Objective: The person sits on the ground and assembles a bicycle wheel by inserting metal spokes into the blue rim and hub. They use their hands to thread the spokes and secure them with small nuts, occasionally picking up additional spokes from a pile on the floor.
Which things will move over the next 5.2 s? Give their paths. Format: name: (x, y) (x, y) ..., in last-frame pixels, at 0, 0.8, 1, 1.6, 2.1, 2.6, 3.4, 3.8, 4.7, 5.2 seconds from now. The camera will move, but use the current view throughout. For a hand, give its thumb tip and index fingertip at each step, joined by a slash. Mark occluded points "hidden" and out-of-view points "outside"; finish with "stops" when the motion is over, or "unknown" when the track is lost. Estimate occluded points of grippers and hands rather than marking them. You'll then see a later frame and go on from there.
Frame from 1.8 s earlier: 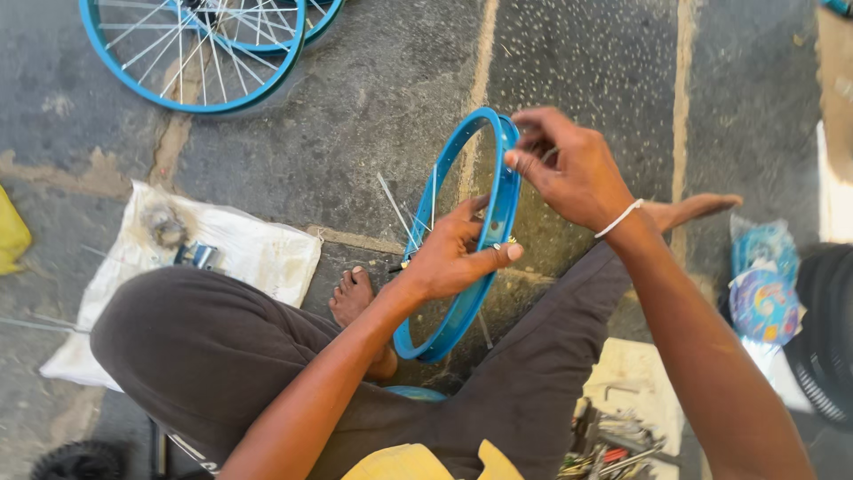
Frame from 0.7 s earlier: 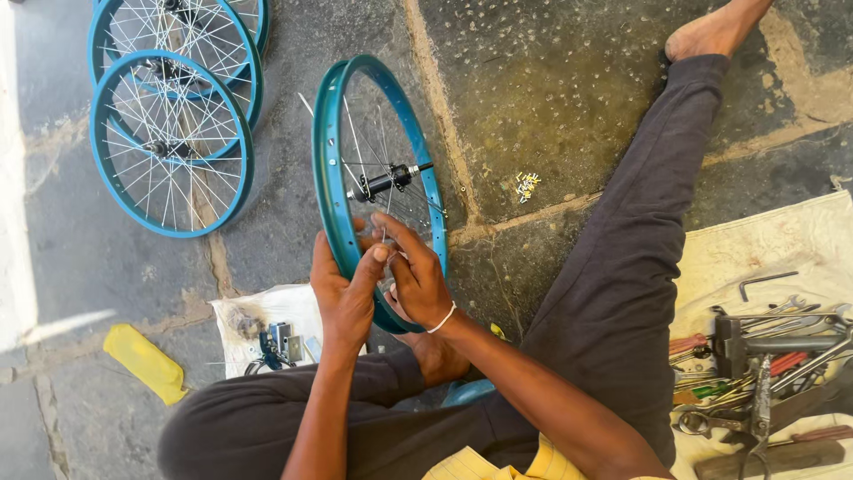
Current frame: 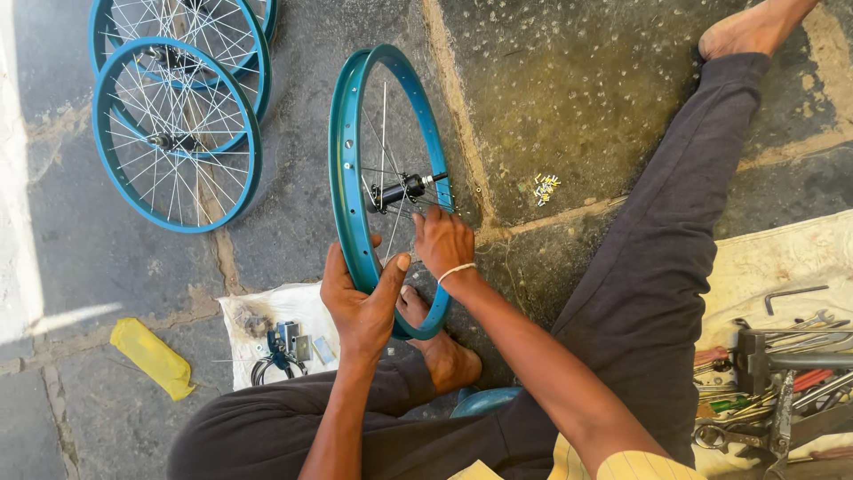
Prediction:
blue bicycle rim with hub and loose spokes: (391, 191) (378, 197) (377, 201) (375, 194) (380, 193) (388, 194) (375, 198) (382, 214) (384, 205) (379, 239)
small metal spoke nut: hidden hidden hidden hidden hidden hidden hidden hidden (534, 120) (379, 229)
left hand: (404, 256)/(376, 245) (388, 257)/(359, 242) (381, 266)/(348, 227) (383, 247)/(349, 222) (383, 251)/(346, 224) (405, 260)/(383, 231) (405, 249)/(387, 241) (420, 249)/(399, 242) (437, 217)/(413, 183) (430, 240)/(406, 213)
right hand: (416, 216)/(431, 221) (385, 235)/(387, 205) (394, 224)/(396, 209) (403, 219)/(413, 221) (412, 222)/(421, 223) (388, 221)/(381, 216) (485, 185)/(489, 181) (540, 168)/(545, 164) (533, 112)/(531, 88) (390, 227)/(338, 178)

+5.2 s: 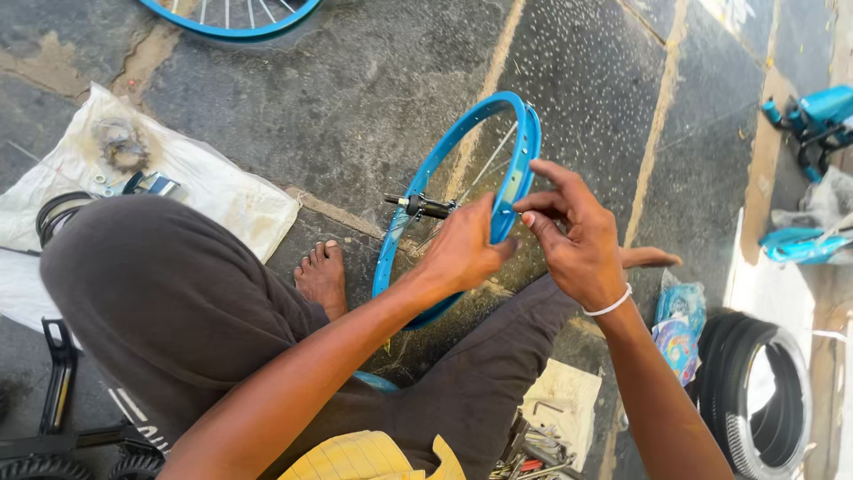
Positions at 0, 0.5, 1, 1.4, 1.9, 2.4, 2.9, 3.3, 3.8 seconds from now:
blue bicycle rim with hub and loose spokes: (457, 209) (457, 209) (462, 209) (464, 210) (463, 212) (461, 214) (460, 211) (454, 219) (467, 195)
left hand: (516, 242)/(500, 211) (537, 252)/(507, 221) (541, 252)/(516, 221) (540, 251)/(520, 219) (537, 250)/(518, 223) (535, 252)/(517, 220) (536, 254)/(514, 222) (506, 244)/(481, 206) (448, 258)/(440, 231)
right hand: (524, 216)/(536, 161) (530, 214)/(540, 153) (533, 211)/(537, 157) (523, 210)/(528, 163) (516, 208)/(511, 162) (515, 213)/(512, 171) (524, 204)/(528, 174) (464, 257)/(465, 247) (428, 223)/(433, 202)

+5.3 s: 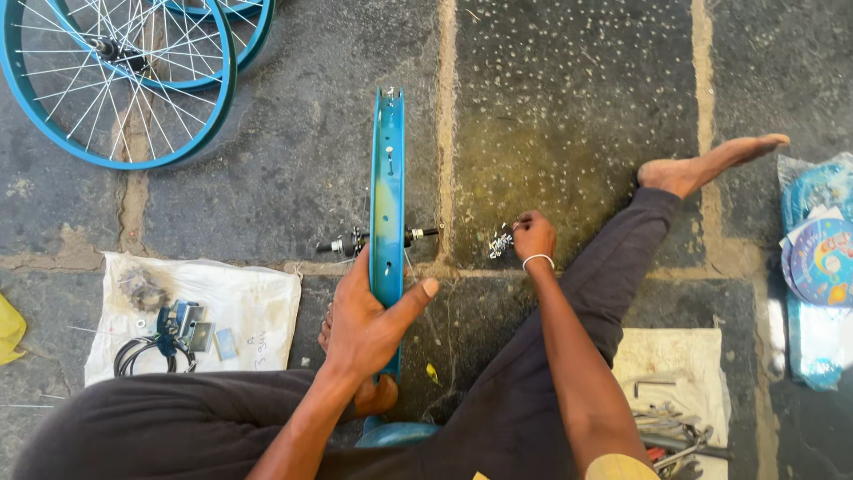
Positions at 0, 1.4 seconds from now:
left hand: (432, 283)/(404, 262) (441, 267)/(429, 251)
right hand: (516, 220)/(520, 218) (412, 280)/(416, 262)

